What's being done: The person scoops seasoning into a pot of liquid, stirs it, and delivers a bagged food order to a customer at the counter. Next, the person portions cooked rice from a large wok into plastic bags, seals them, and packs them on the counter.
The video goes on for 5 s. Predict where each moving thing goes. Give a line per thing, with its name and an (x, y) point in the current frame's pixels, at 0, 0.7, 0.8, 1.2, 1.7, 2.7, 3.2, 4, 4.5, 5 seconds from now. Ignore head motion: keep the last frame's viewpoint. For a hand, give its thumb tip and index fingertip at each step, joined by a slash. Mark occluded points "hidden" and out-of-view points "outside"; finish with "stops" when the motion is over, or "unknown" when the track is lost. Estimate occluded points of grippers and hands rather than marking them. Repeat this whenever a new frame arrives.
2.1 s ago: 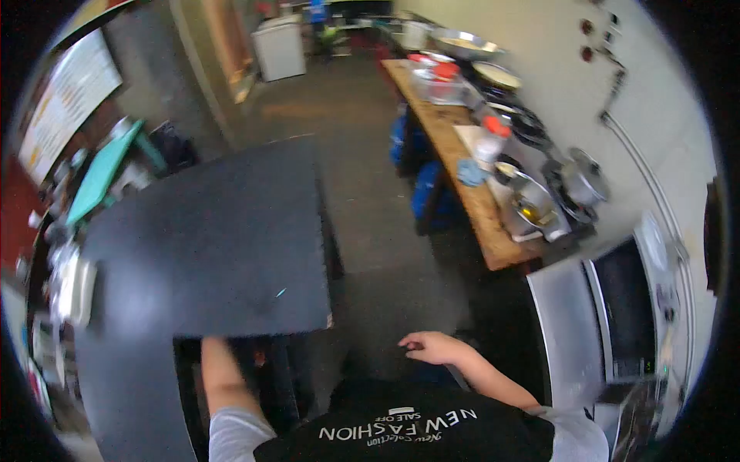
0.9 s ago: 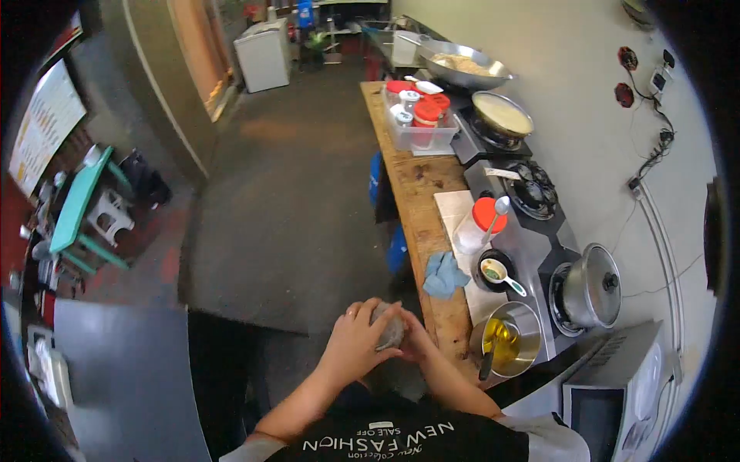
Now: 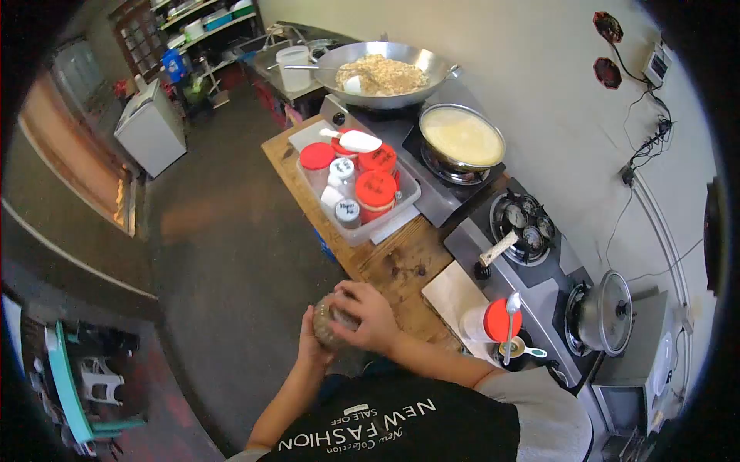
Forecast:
ribbed glass seasoning jar: (331, 322) (299, 227) (289, 219) (278, 196) (293, 157) (413, 123) (417, 122) (419, 120) (410, 117) (389, 112)
round metal jar lid: (345, 314) (329, 213) (364, 228) (405, 270) stops
white plastic scoop: (355, 141) (355, 141) (355, 141) (355, 141) (359, 144) (448, 127) (472, 131) (474, 135) (500, 130) (495, 127)
left hand: (309, 307)/(334, 298) (291, 202)/(312, 215) (282, 196)/(303, 207) (263, 179)/(286, 184) (265, 140)/(295, 145) (411, 107)/(416, 107) (408, 100)/(422, 111) (407, 97)/(423, 112) (395, 95)/(412, 108) (374, 92)/(392, 104)
right hand: (333, 328)/(331, 302) (319, 227)/(318, 194) (346, 241)/(360, 214) (413, 233)/(424, 226) (378, 145)/(383, 143) (472, 129)/(468, 124) (495, 137)/(494, 135) (494, 141)/(494, 139) (515, 143)/(514, 143) (515, 136)/(515, 134)

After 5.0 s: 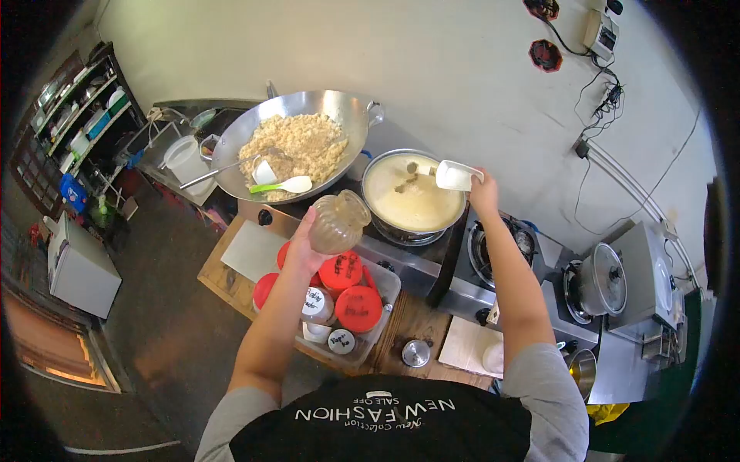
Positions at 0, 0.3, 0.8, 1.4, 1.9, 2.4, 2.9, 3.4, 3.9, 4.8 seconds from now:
ribbed glass seasoning jar: (338, 223) (335, 228) (347, 225) (366, 233) (366, 234) (347, 234) (319, 257) (342, 272) (270, 303) (199, 452)
white plastic scoop: (452, 174) (465, 185) (459, 171) (429, 225) (431, 221) (459, 183) (459, 191) (463, 233) (463, 261) hidden
left hand: (310, 207)/(334, 205) (304, 213)/(329, 211) (314, 212)/(340, 209) (340, 217)/(357, 211) (342, 217)/(359, 213) (317, 221)/(342, 219) (285, 245)/(315, 237) (303, 259)/(337, 252) (229, 301)/(267, 285) outside/(193, 448)
right hand: (475, 176)/(473, 171) (491, 183)/(487, 176) (479, 175)/(473, 164) (460, 217)/(449, 205) (453, 211)/(448, 206) (484, 183)/(481, 178) (482, 192)/(476, 181) (476, 258)/(468, 239) (476, 290)/(477, 268) (221, 397)/(215, 382)

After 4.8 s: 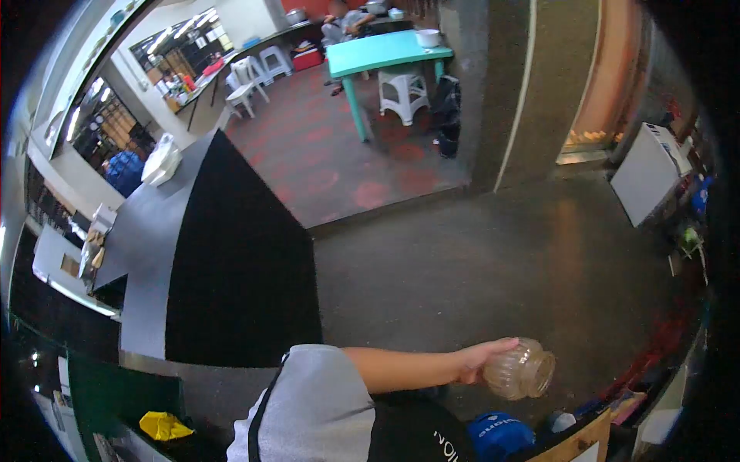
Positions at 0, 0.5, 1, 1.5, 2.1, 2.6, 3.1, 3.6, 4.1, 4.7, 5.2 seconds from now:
ribbed glass seasoning jar: (519, 370) (432, 384) (377, 321) (316, 243) (371, 266) (410, 398) outside outside outside stops
round metal jar lid: hidden hidden hidden (344, 245) (375, 279) (406, 412) outside outside outside stops
left hand: (514, 336)/(525, 350) (422, 356)/(441, 370) (360, 292)/(383, 296) (311, 235)/(327, 226) (381, 236)/(400, 258) (447, 374)/(440, 401) outside outside outside unknown
right hand: (528, 421)/(541, 416) (471, 412)/(496, 405) (381, 358)/(430, 324) (318, 239)/(323, 219) (362, 277)/(374, 259) (390, 405)/(429, 414) outside outside outside unknown

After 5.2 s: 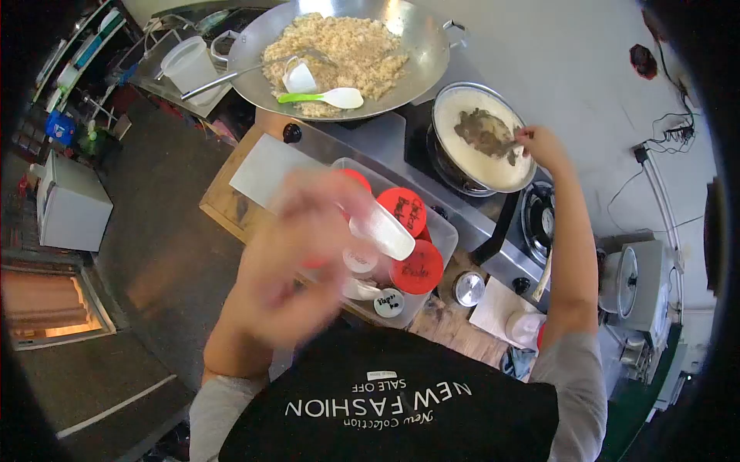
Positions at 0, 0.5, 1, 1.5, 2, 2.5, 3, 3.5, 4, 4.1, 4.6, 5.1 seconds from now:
metal stirring spoon: (509, 147) (490, 126) (507, 141) (489, 125) (506, 144) (482, 132) (503, 153) (498, 136) (519, 164) (514, 142) (516, 163) (511, 134)
left hand: (342, 273)/(364, 247) (309, 196)/(299, 175) (307, 196)/(301, 178) (309, 195)/(304, 179) unknown
right hand: (513, 135)/(512, 134) (503, 132)/(501, 130) (509, 135)/(510, 136) (501, 132)/(504, 135) (501, 140)/(505, 140) (496, 138)/(498, 135) (503, 149)/(507, 147) (507, 145)/(509, 145) (514, 159)/(518, 155) (513, 153)/(517, 149) (516, 160)/(521, 158) (513, 144)/(516, 141)

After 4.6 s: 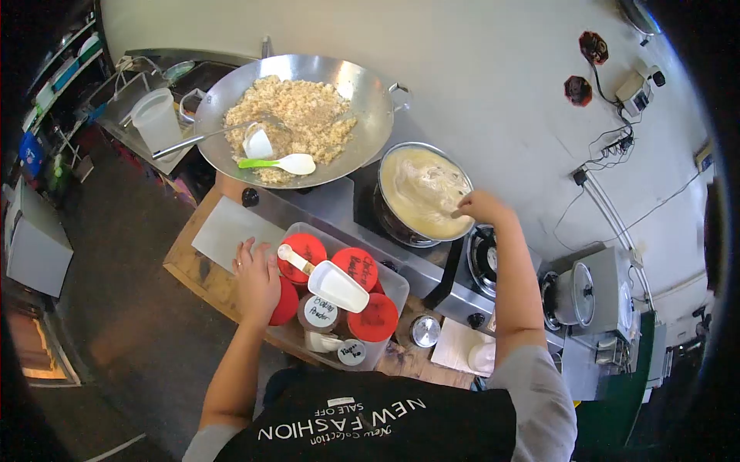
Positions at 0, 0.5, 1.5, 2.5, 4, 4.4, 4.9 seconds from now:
metal stirring spoon: (457, 213) (450, 186) (441, 183) (438, 183) (419, 199) (421, 203) (429, 187)
right hand: (456, 210)/(461, 207) (452, 196)/(455, 192) (442, 189)/(445, 184) (437, 190)/(440, 185) (427, 198)/(429, 194) (425, 203)/(429, 200) (430, 195)/(433, 190)

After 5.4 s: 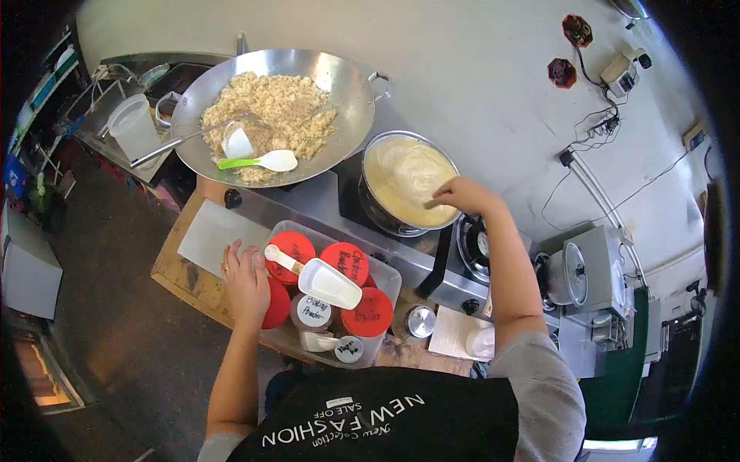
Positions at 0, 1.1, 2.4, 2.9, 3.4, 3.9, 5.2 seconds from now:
metal stirring spoon: (430, 203) (427, 178) (413, 189) (433, 183) (410, 176) (422, 190) (441, 289)
left hand: (258, 258)/(254, 250) (258, 259)/(254, 251) (260, 261)/(258, 251) (263, 261)/(259, 248) (263, 261)/(258, 246) (267, 265)/(256, 244) (281, 276)/(280, 256)
right hand: (436, 200)/(438, 195) (423, 175)/(425, 173) (418, 186)/(422, 182) (429, 182)/(434, 179) (418, 180)/(421, 178) (420, 181)/(424, 182) (442, 295)/(443, 283)

